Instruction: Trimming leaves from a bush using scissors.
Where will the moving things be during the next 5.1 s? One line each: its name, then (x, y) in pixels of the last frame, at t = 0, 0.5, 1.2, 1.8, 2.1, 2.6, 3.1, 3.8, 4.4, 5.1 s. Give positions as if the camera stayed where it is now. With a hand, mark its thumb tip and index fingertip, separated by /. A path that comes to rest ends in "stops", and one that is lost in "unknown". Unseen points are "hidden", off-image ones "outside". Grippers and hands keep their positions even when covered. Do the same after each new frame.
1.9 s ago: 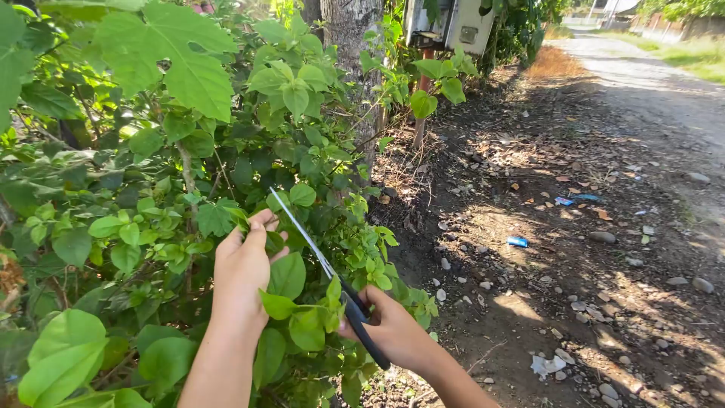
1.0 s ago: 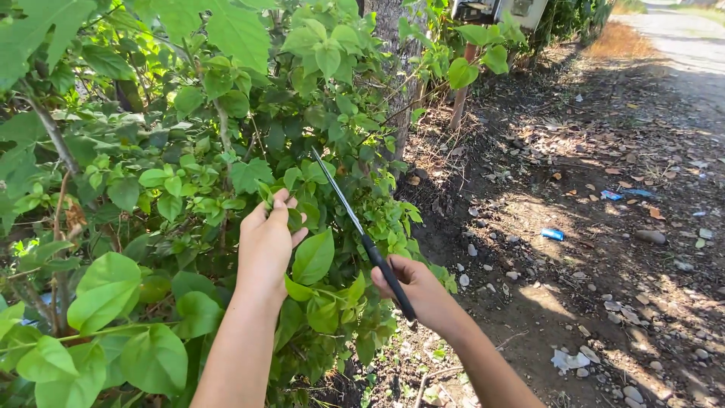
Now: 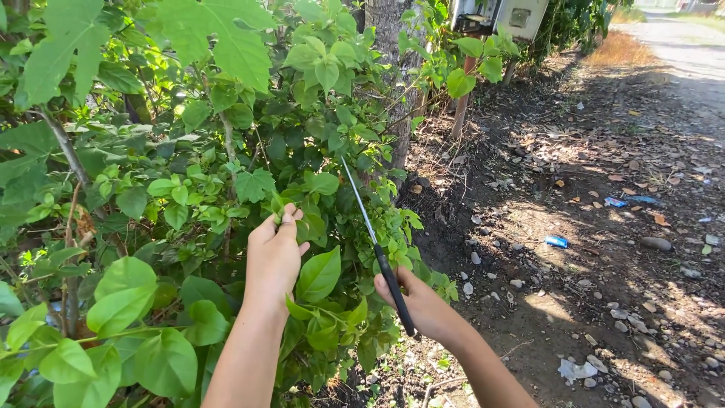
black-handled scissors: (377, 248) (346, 252) (350, 248) (347, 222) (348, 230) (357, 227) (356, 236) (341, 235) (341, 234) (335, 234)
left hand: (287, 217)/(295, 207) (299, 224)/(307, 214) (306, 223)/(312, 214) (313, 227)/(325, 220) (306, 225)/(313, 216) (300, 221)/(308, 213) (298, 212)/(306, 204) (303, 211)/(320, 214) (283, 209)/(293, 199) (281, 215)/(292, 205)
right hand: (375, 278)/(387, 294) (350, 282)/(370, 301) (397, 251)/(324, 314) (383, 223)/(343, 264) (377, 234)/(348, 272) (382, 238)/(356, 277) (379, 238)/(316, 287) (347, 233)/(332, 278) (365, 239)/(324, 292) (347, 228)/(324, 275)

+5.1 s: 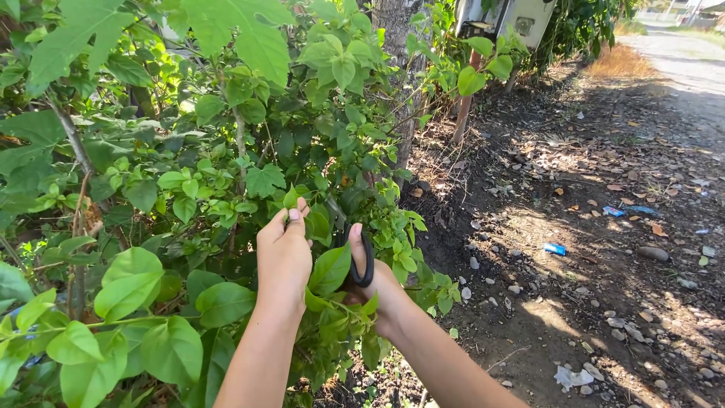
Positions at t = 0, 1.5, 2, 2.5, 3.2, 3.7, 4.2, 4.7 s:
black-handled scissors: (347, 230) (360, 246) (349, 247) (344, 221) (352, 231) (362, 266) (358, 251) (366, 261)
left hand: (294, 210)/(304, 201) (304, 201)/(316, 192) (293, 208)/(306, 199) (300, 217)/(316, 209) (297, 209)/(309, 200) (303, 207)/(312, 197) (322, 216)/(332, 212) (322, 217)/(330, 208)
right hand: (359, 224)/(335, 270) (363, 229)/(331, 254) (375, 241)/(325, 288) (389, 216)/(331, 253) (385, 230)/(359, 268) (354, 272)/(371, 296) (357, 262)/(384, 280) (364, 280)/(399, 294)

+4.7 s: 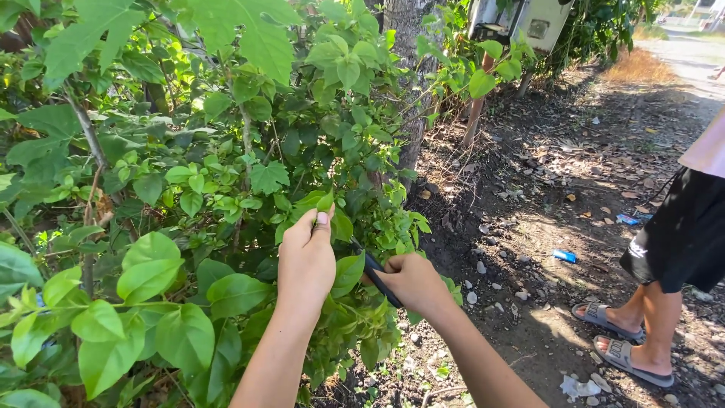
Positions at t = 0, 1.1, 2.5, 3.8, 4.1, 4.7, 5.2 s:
black-handled scissors: (366, 260) (380, 256) (408, 250) (383, 264) (398, 283) (379, 281) (383, 253)
left hand: (323, 213)/(331, 205) (319, 220)/(324, 213) (364, 234)/(360, 239) (376, 225)/(372, 227) (377, 212)/(377, 218) (359, 200)/(359, 201) (347, 195)/(348, 201)
right hand: (363, 278)/(397, 293) (382, 289)/(411, 298) (413, 272)/(441, 278) (377, 264)/(389, 266) (388, 265)/(392, 258) (372, 289)/(383, 288) (395, 249)/(380, 290)

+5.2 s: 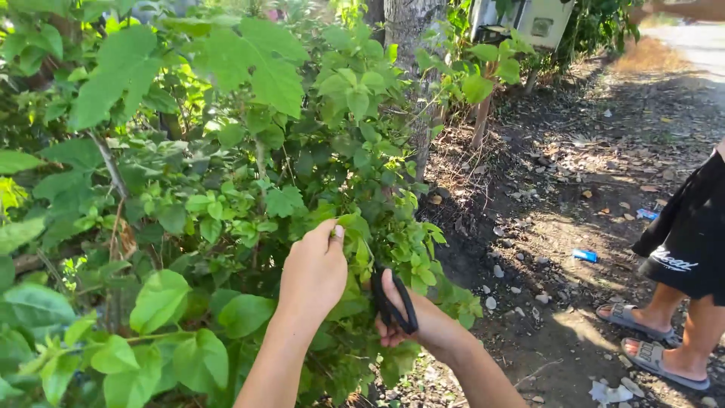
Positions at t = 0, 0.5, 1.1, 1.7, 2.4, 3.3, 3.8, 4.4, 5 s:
black-handled scissors: (377, 275) (369, 313) (373, 316) (365, 316) (374, 318) (384, 289) (391, 267) (401, 305) (390, 315)
left hand: (337, 225)/(339, 229) (338, 230)/(339, 226) (344, 222)/(349, 222) (333, 227)/(338, 225) (342, 233)/(344, 229) (325, 224)/(331, 217) (319, 226)/(325, 217) (380, 243)/(380, 231) (383, 253)/(381, 234)
right hand: (387, 272)/(376, 312) (352, 295)/(347, 307) (349, 314)/(346, 307) (357, 319)/(369, 303) (359, 297)/(371, 282) (375, 303)/(383, 292) (387, 295)/(404, 279) (381, 306)/(385, 282) (376, 297)/(377, 288)

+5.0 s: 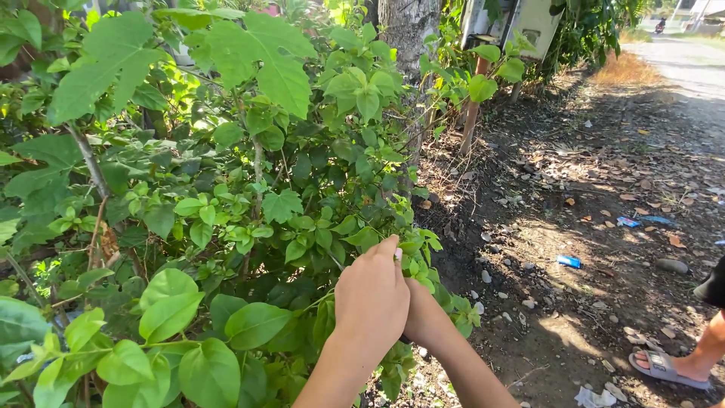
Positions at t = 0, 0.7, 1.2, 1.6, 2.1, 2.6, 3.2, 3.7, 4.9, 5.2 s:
black-handled scissors: (399, 324) (385, 336) (377, 323) (372, 313) (384, 274) (375, 279) (378, 288) (361, 288) (371, 296) (383, 288)
left hand: (396, 260)/(392, 240) (382, 248)/(380, 228) (375, 255)/(373, 237) (352, 235)/(352, 221) (312, 269)/(290, 254) (323, 244)/(314, 245) (326, 265)/(322, 262) (333, 254)/(323, 252) (366, 273)/(359, 269) (341, 264)/(334, 262)
right hand: (382, 304)/(383, 295) (363, 323)/(359, 339) (345, 298)/(343, 280) (361, 310)/(360, 312) (381, 291)/(388, 295) (367, 293)/(386, 294) (374, 296)/(376, 306) (397, 276)/(336, 320) (392, 287)/(359, 308) (408, 286)/(365, 305)

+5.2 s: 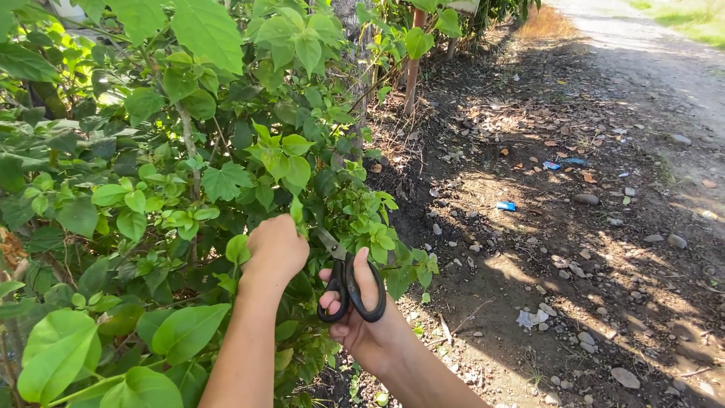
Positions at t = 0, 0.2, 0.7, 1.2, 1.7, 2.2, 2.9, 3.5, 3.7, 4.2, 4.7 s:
black-handled scissors: (342, 256) (345, 240) (336, 249) (343, 240) (341, 247) (344, 247) (345, 267) (323, 258) (332, 260) (340, 253) (341, 261)
left hand: (296, 238)/(289, 237) (296, 227)/(286, 221) (307, 221)/(306, 206) (304, 205)/(294, 194) (310, 194)/(306, 176) (303, 200)/(293, 183) (284, 245)/(282, 220) (290, 229)/(288, 222) (301, 218)/(296, 215) (301, 222)/(294, 216) (295, 235)/(289, 235)
right hand: (368, 250)/(325, 276) (374, 241)/(327, 271) (336, 256)/(318, 284) (346, 250)/(329, 274) (343, 256)/(324, 271) (344, 256)/(332, 279) (344, 301)/(357, 275) (317, 262)/(324, 279) (320, 270)/(338, 276) (333, 269)/(357, 270) (336, 274)/(344, 281)

